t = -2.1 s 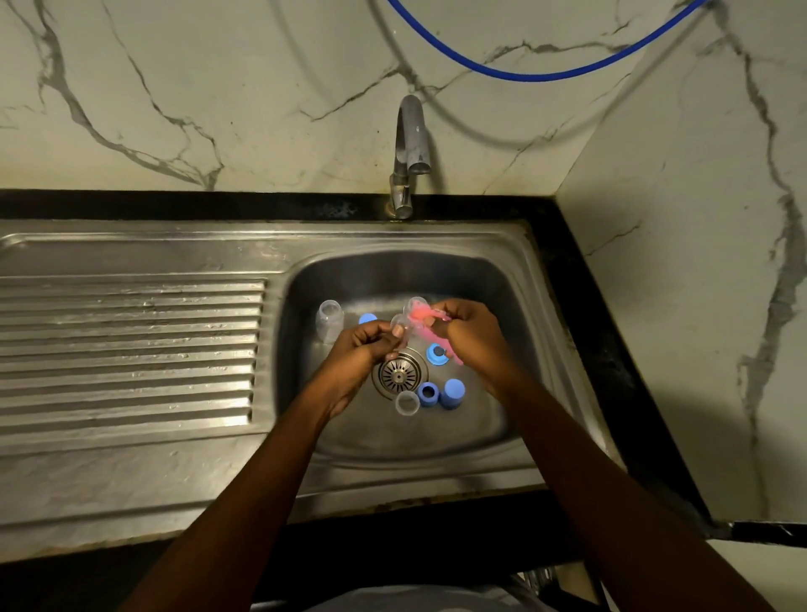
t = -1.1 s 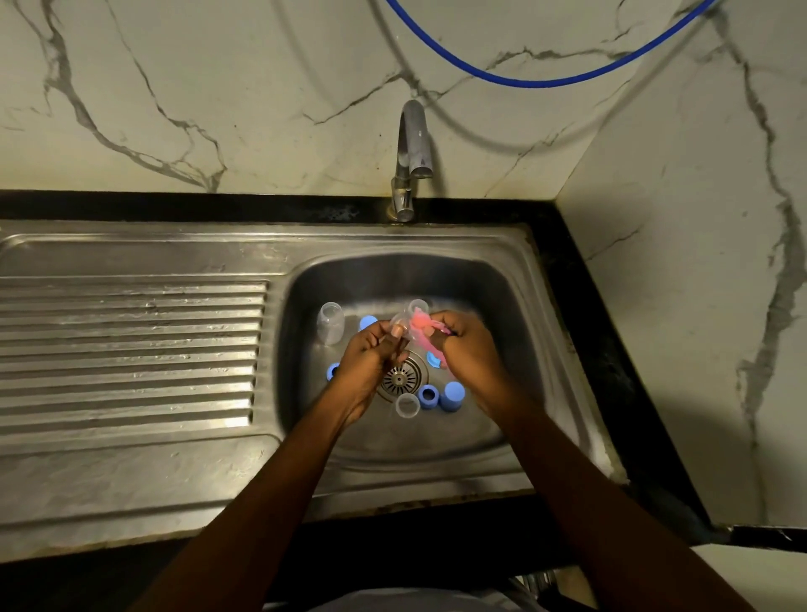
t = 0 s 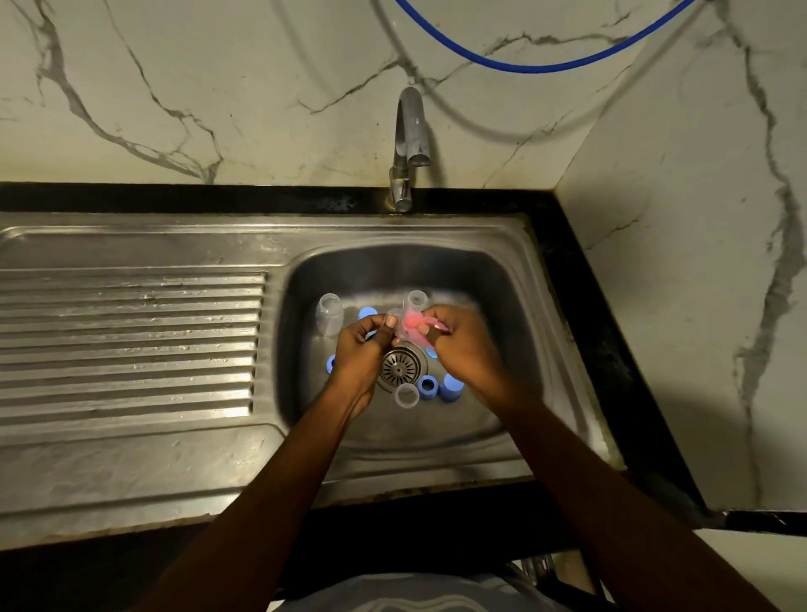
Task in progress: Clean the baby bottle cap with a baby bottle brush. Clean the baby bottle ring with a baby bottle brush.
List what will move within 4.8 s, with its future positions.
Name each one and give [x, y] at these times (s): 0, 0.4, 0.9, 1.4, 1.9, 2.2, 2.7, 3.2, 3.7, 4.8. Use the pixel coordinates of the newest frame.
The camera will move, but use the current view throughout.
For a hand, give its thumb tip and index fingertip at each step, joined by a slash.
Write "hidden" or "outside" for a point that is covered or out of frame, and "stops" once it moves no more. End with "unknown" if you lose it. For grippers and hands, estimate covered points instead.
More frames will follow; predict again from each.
bottle brush with pink sponge head and white handle: [420, 329] [420, 330] [425, 339] [425, 336] [431, 320] [428, 326] [460, 339] [501, 357] [506, 361] [486, 365]
small clear bottle nipple cap: [395, 321] [394, 314] [398, 327] [395, 317] [408, 317] [406, 321] [419, 331] [454, 353] [467, 346] [467, 346]
left hand: [393, 321]/[402, 333] [392, 320]/[400, 326] [394, 328]/[401, 340] [391, 319]/[402, 328] [400, 320]/[409, 328] [402, 325]/[412, 335] [410, 324]/[420, 337] [454, 366]/[444, 345] [458, 394]/[459, 379] [446, 387]/[436, 376]
right hand: [411, 319]/[417, 341] [412, 308]/[410, 326] [416, 322]/[426, 341] [411, 318]/[415, 333] [425, 311]/[427, 326] [426, 311]/[431, 335] [458, 326]/[452, 332] [495, 334]/[494, 352] [497, 337]/[498, 360] [477, 347]/[481, 363]

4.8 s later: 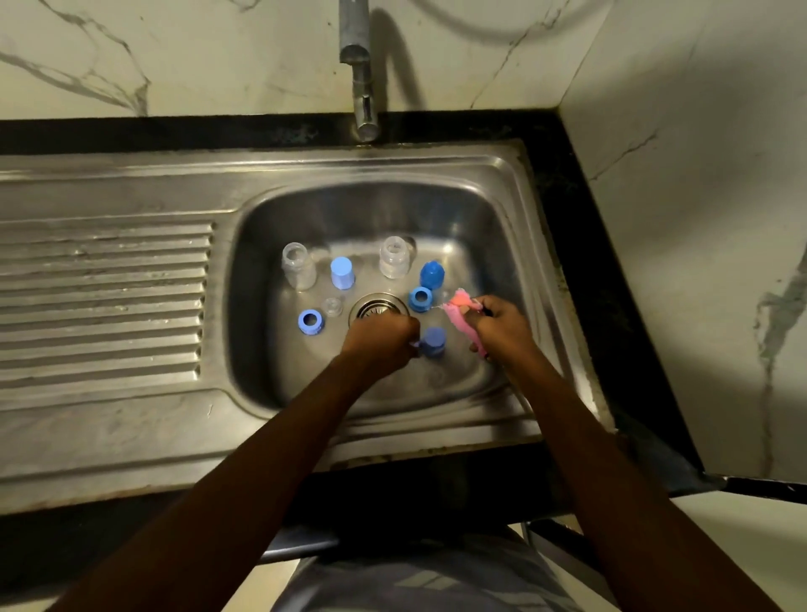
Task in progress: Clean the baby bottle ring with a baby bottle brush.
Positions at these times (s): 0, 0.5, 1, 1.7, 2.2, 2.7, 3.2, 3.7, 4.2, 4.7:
bottle brush with pink sponge head and white handle: [464, 319] [414, 314] [409, 316] [379, 315] [378, 323] [374, 336] [372, 333] [496, 326] [379, 315] [396, 337]
light blue bottle ring: [310, 322] [317, 322] [316, 312] [350, 308] [360, 307] [355, 306] [347, 289] [352, 294] [360, 299] [363, 303]
left hand: [422, 343]/[412, 332] [323, 330]/[310, 308] [317, 307]/[302, 310] [336, 271]/[359, 316] [342, 274]/[361, 313] [339, 277]/[345, 311] [321, 264]/[347, 277] [347, 289]/[361, 288] [350, 300]/[360, 275] [355, 328]/[360, 279]
right hand: [455, 299]/[459, 317] [409, 295]/[413, 311] [404, 294]/[408, 311] [360, 312]/[349, 300] [369, 324]/[358, 322] [358, 296]/[346, 309] [341, 295]/[332, 300] [379, 315]/[358, 300] [365, 317]/[358, 314] [377, 310]/[359, 300]

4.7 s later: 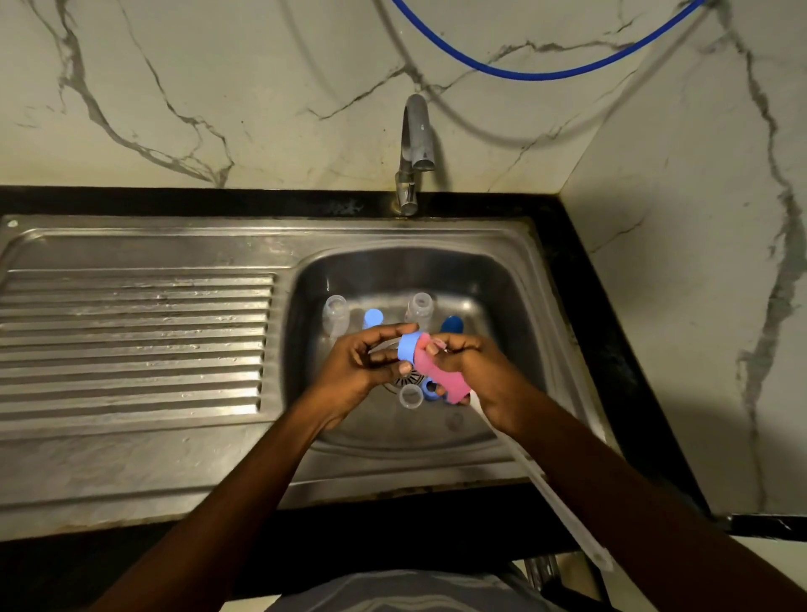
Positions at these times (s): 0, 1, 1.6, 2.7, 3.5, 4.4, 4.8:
bottle brush with pink sponge head and white handle: [444, 377] [442, 372] [420, 349] [435, 357] [448, 352] [442, 363] [441, 363]
light blue bottle ring: [409, 348] [407, 340] [395, 334] [401, 325] stops
left hand: [409, 369]/[412, 328] [402, 345]/[412, 324] [389, 317]/[406, 323] [399, 327]/[407, 308] [408, 338]/[408, 313] [400, 340]/[403, 314] [402, 355]/[401, 317]
right hand: [427, 354]/[415, 345] [419, 340]/[411, 340] [408, 334]/[401, 326] [408, 329]/[402, 329] [423, 328]/[409, 335] [417, 327]/[407, 330] [419, 331]/[407, 337]

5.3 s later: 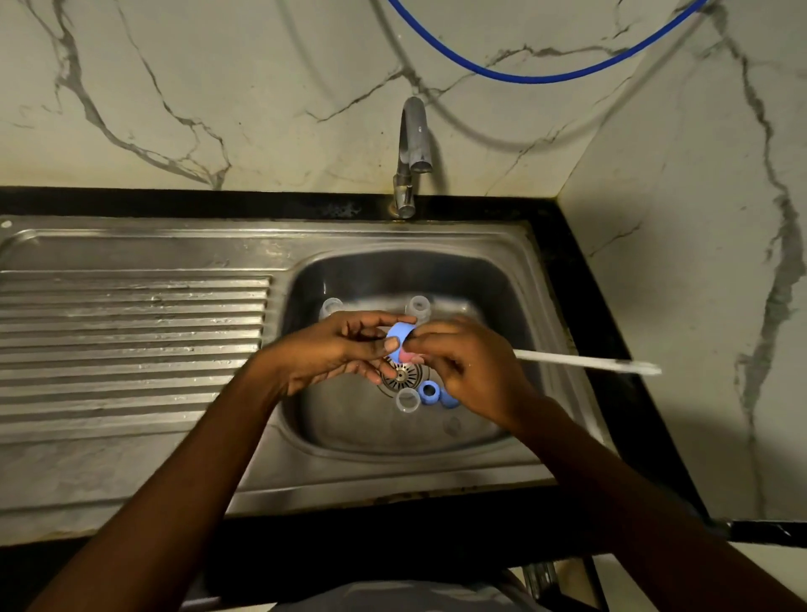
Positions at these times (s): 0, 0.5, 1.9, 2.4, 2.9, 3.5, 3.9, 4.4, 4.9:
bottle brush with pink sponge head and white handle: [523, 356] [432, 347] [444, 366] [436, 317] [431, 323] [433, 320] [433, 318] [435, 317] [435, 312]
light blue bottle ring: [398, 338] [400, 327] [405, 329] [408, 329] [412, 341] [409, 336] [412, 333] [413, 335] [414, 327]
left hand: [393, 344]/[414, 319] [396, 325]/[406, 307] [397, 352]/[399, 313] [410, 333]/[418, 326] [406, 342]/[417, 330] [407, 343]/[417, 324] [412, 332]/[415, 336] [411, 334]/[415, 336] [410, 325]/[412, 333]
right hand: [420, 358]/[400, 347] [415, 345]/[404, 332] [424, 334]/[412, 340] [423, 315]/[418, 314] [431, 327]/[421, 313] [426, 319]/[422, 315] [425, 318]/[427, 324] [428, 314]/[428, 323] [427, 313]/[432, 318]

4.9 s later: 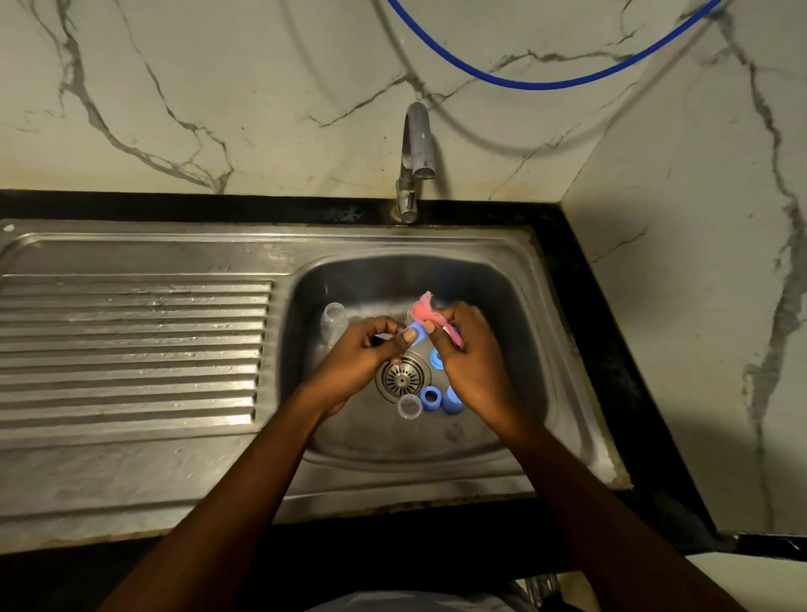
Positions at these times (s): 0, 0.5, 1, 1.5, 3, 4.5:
bottle brush with pink sponge head and white handle: [438, 319] [419, 327] [433, 319] [433, 317] [440, 312] [440, 305]
left hand: [413, 332]/[414, 341] [403, 338]/[410, 337] [406, 329]/[420, 333] [407, 333]/[417, 338] [405, 326]/[416, 323] [415, 326]/[417, 332]

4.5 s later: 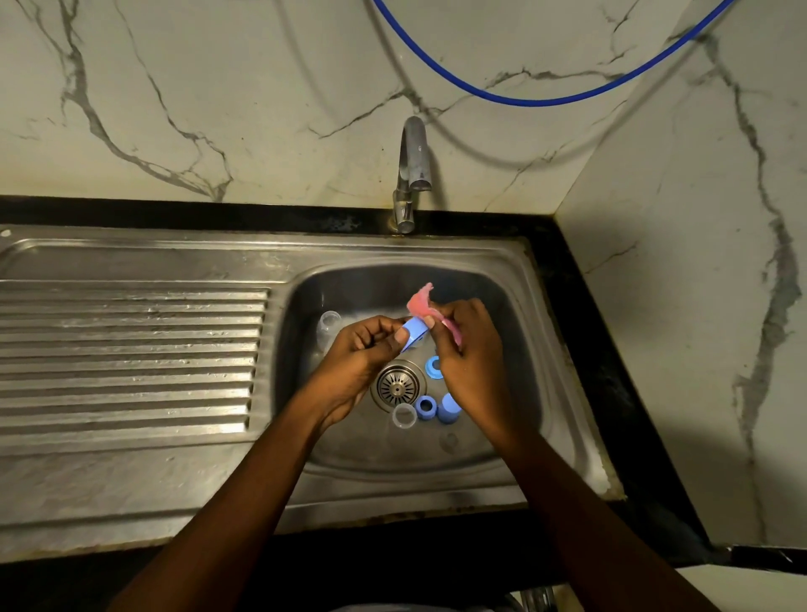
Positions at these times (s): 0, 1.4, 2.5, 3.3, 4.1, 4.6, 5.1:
bottle brush with pink sponge head and white handle: [435, 314] [422, 337] [428, 340] [438, 370] [455, 376] [456, 375] [467, 373]
light blue bottle ring: [414, 332] [388, 340] [376, 353] [357, 374] [347, 383] stops
left hand: [410, 335]/[412, 341] [393, 344]/[392, 326] [384, 351]/[383, 349] [368, 383]/[351, 369] [351, 388]/[337, 377] [382, 380]/[379, 359] [366, 372]/[355, 358]
right hand: [432, 321]/[435, 323] [420, 336]/[398, 318] [413, 335]/[408, 339] [433, 349]/[426, 355] [451, 353]/[448, 365] [455, 354]/[453, 361] [455, 344]/[456, 359]

